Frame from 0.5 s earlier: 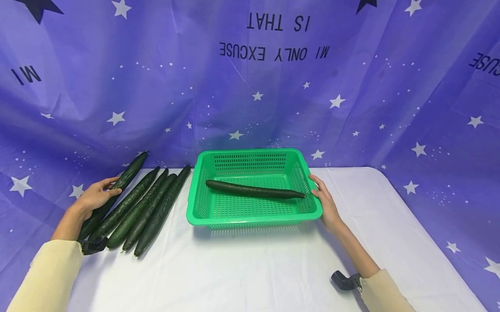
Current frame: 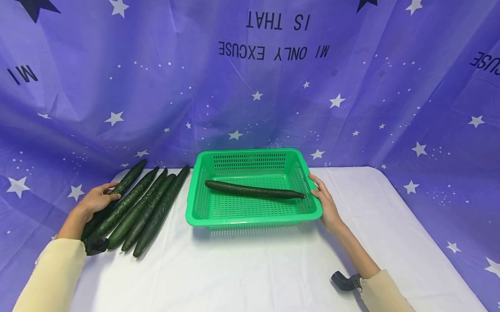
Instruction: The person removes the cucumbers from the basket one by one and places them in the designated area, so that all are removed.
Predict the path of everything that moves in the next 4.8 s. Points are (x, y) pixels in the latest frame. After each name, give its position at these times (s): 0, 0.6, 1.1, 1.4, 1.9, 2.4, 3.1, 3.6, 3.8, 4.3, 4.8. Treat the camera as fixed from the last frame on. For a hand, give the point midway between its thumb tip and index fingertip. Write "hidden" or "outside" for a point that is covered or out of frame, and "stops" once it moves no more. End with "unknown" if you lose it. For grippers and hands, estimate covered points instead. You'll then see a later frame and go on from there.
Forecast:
long dark green cucumber: (113, 199) (115, 206) (115, 207) (112, 207) (106, 212) stops
left hand: (114, 189) (118, 194) (119, 195) (115, 194) (121, 178) (178, 162) (246, 167) (259, 182) (260, 184) (260, 192) (258, 191)

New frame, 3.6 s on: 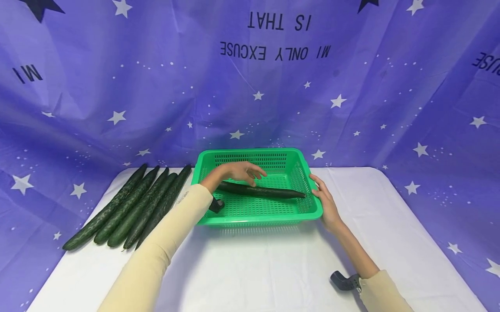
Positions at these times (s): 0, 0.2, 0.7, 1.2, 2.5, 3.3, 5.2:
long dark green cucumber: (255, 192) (255, 192) (255, 191) (255, 191) (228, 151) (129, 178) (101, 197)
left hand: (260, 181) (261, 183) (261, 192) (259, 191) (235, 145) (137, 166) (99, 192)

